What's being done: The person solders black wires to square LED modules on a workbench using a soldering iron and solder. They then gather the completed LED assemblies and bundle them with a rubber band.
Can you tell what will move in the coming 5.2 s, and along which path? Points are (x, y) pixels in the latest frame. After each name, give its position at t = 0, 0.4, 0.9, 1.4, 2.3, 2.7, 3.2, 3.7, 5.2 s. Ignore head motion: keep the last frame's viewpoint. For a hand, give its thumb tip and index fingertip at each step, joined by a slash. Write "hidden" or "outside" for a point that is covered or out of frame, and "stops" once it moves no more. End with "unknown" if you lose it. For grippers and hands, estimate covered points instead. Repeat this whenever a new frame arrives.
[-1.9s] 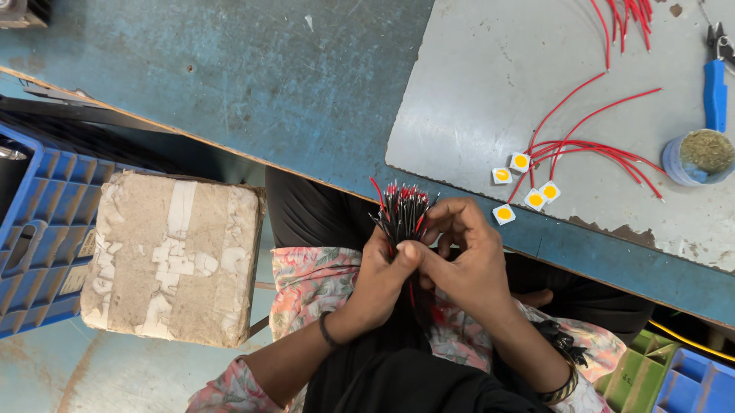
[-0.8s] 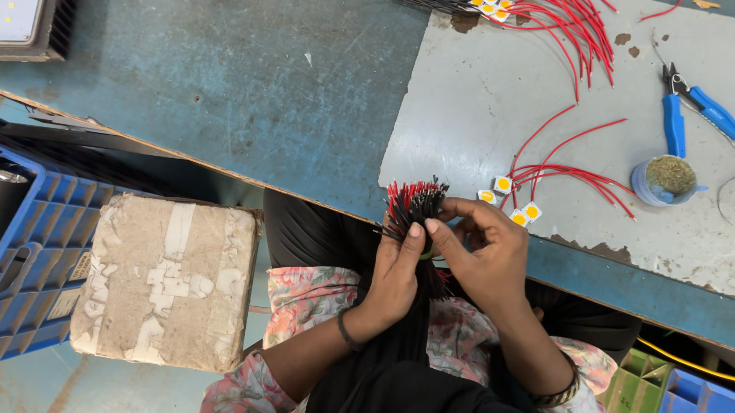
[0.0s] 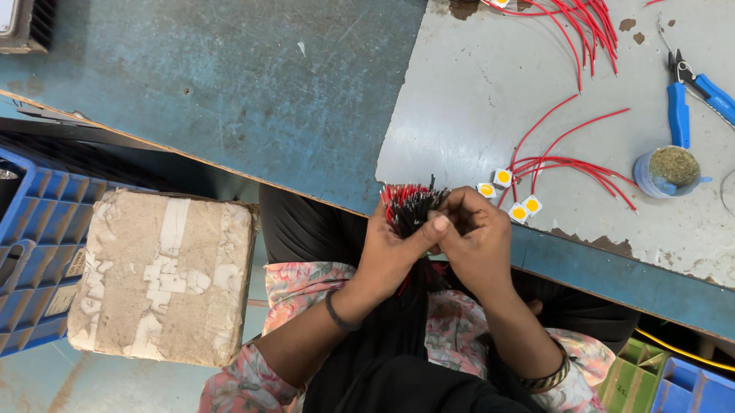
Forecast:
small bunch of black wires: hidden (459, 192) (452, 191) (436, 183) (455, 191) (441, 198) (460, 198) (448, 206) (448, 205)
left hand: (433, 217)/(430, 199) (435, 193)/(441, 195) (436, 190)/(437, 187) (417, 184)/(419, 183) (427, 192)/(426, 190) (429, 192)/(429, 192) (431, 194)/(432, 191) (412, 203)/(426, 193) (427, 192)/(438, 184)
right hand: (432, 212)/(439, 214) (453, 200)/(448, 198) (458, 192)/(453, 198) (450, 189)/(446, 196) (445, 193)/(446, 192) (447, 201)/(462, 203) (448, 196)/(449, 187) (458, 205)/(459, 195) (454, 206)/(463, 195)

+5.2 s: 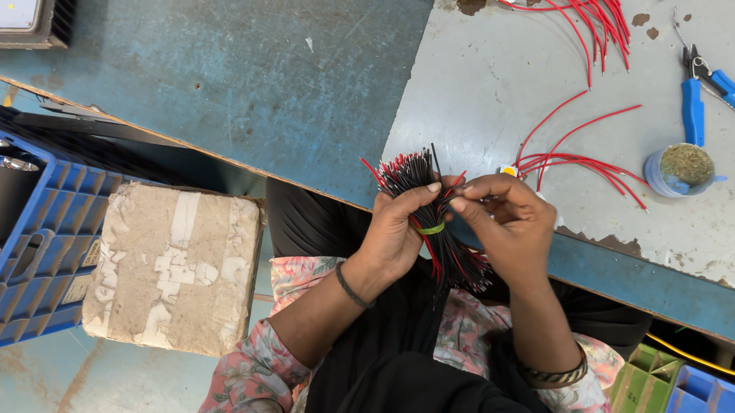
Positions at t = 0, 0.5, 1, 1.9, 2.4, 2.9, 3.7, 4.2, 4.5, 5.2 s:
banded bundle of red and black wires: (428, 219) (440, 218) (444, 215) (449, 224) (454, 219) (452, 215) (387, 225) (260, 100) stops
small bunch of black wires: (452, 202) (465, 195) (468, 191) (466, 211) (469, 201) (534, 182) (662, 146) (483, 256) (516, 252) (511, 261)
left hand: (432, 188)/(443, 181) (451, 185)/(455, 182) (463, 183)/(473, 183) (476, 189)/(491, 184) (468, 175)/(469, 165) (467, 175)/(462, 173) (417, 238)/(414, 210) (479, 245)/(494, 263) (498, 250)/(513, 273) (502, 280)/(504, 269)
right hand: (458, 202)/(468, 192) (483, 195)/(485, 186) (494, 185)/(486, 176) (491, 215)/(484, 210) (484, 205)/(489, 191) (450, 205)/(454, 190) outside (523, 236)/(516, 224) (541, 244)/(529, 225) (513, 266)/(540, 210)

